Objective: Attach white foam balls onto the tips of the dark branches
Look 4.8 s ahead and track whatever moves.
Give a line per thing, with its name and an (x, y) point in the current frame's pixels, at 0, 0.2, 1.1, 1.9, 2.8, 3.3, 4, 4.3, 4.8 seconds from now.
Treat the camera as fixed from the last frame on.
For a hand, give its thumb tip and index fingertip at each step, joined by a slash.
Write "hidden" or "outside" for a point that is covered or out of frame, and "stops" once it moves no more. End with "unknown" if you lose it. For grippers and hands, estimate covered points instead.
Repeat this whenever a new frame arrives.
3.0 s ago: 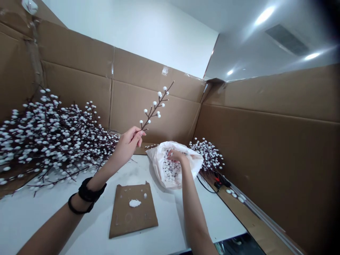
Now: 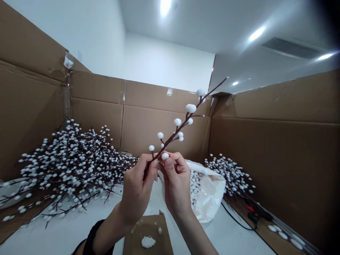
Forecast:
dark branch with white balls: (176, 130) (175, 131) (173, 131) (162, 125) (156, 132) (154, 140) (165, 151) (167, 154) (156, 149)
white foam ball: (165, 156) (164, 156) (160, 156) (155, 151) (150, 151) (144, 157) (152, 171) stops
white foam ball: hidden hidden hidden hidden hidden (173, 157) (172, 152) (177, 156) (165, 161)
left hand: (154, 162)/(157, 168) (154, 162)/(156, 169) (153, 161)/(155, 169) (150, 152)/(150, 158) (142, 156)/(156, 149) (147, 155)/(159, 163) (162, 168)/(161, 184) (165, 166)/(171, 189) (159, 159)/(158, 157)
right hand: (166, 156)/(164, 162) (165, 155)/(163, 162) (161, 156)/(160, 163) (174, 146)/(165, 150) (174, 167)/(176, 167) (174, 158)/(171, 158) (164, 155)/(162, 163) (163, 159)/(161, 165) (157, 164)/(164, 175)

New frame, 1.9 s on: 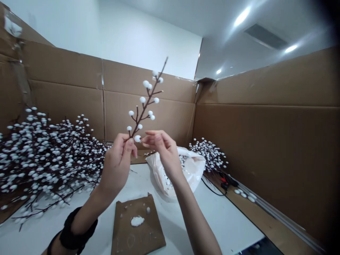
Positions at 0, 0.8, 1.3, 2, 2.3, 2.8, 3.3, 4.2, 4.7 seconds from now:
dark branch with white balls: (144, 110) (138, 119) (136, 127) (147, 137) (150, 140) (138, 136) (120, 133) (137, 145) (138, 145)
white foam ball: (138, 139) (132, 139) (126, 146) (135, 159) (136, 159) (135, 158) (135, 158) (141, 173) (139, 174)
white foam ball: hidden hidden (158, 144) (155, 138) (160, 141) (148, 147) (151, 147) (150, 140) (148, 142)
left hand: (132, 140)/(132, 146) (123, 145)/(139, 136) (130, 144)/(141, 150) (145, 155)/(144, 171) (149, 153)/(155, 174) (141, 146)/(140, 144) (132, 140)/(128, 144) (146, 148)/(141, 156) (144, 149)/(139, 158)
right hand: (157, 132)/(148, 137) (161, 153)/(162, 153) (159, 144)/(157, 145) (146, 141)/(145, 150) (145, 145)/(144, 152) (139, 151)/(147, 161) (145, 147)/(146, 148) (153, 136)/(147, 142) (151, 138)/(145, 144)

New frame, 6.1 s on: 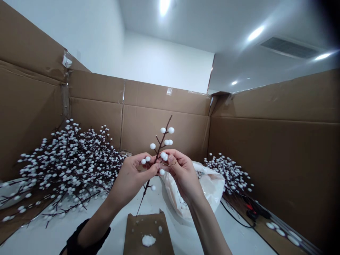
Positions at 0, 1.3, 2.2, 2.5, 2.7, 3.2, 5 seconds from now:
dark branch with white balls: (156, 159) (156, 158) (156, 159) (156, 159) (156, 159) (156, 159) (165, 155)
white foam ball: (154, 188) (152, 188) (153, 189) (153, 189) (154, 190) (155, 190) (166, 173)
left hand: (160, 163)/(153, 172) (160, 164)/(156, 171) (160, 164)/(156, 172) (161, 163)/(157, 171) (161, 163)/(157, 170) (161, 162)/(157, 171) (165, 164)/(161, 171)
right hand: (168, 152)/(160, 155) (166, 154)/(159, 157) (167, 155)/(158, 157) (165, 155)/(157, 156) (165, 156)/(157, 157) (165, 156)/(158, 157) (176, 162)/(177, 164)

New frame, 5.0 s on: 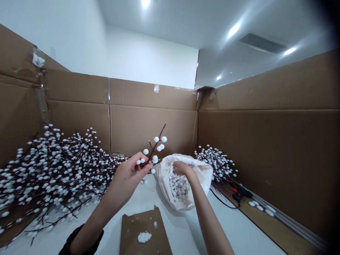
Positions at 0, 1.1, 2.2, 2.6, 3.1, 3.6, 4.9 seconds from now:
dark branch with white balls: (152, 153) (156, 164) (142, 169) (142, 170) (142, 172) (141, 174) (138, 175)
white foam ball: (153, 171) hidden (151, 191) (150, 193) (149, 195) (150, 197) (142, 195)
white foam ball: hidden (161, 159) (167, 146) (154, 150) (151, 152) (149, 154) (148, 156)
left hand: (151, 162)/(148, 170) (148, 166)/(152, 160) (144, 155)/(142, 159) (146, 155)/(145, 162) (145, 156)/(145, 161) (144, 156)/(145, 162) (142, 158)/(142, 165)
right hand: (166, 159)/(167, 160) (155, 162)/(156, 167) (169, 143)/(165, 144) (159, 148)/(151, 147) (155, 150)/(148, 150) (152, 152)/(145, 151) (150, 156)/(143, 153)

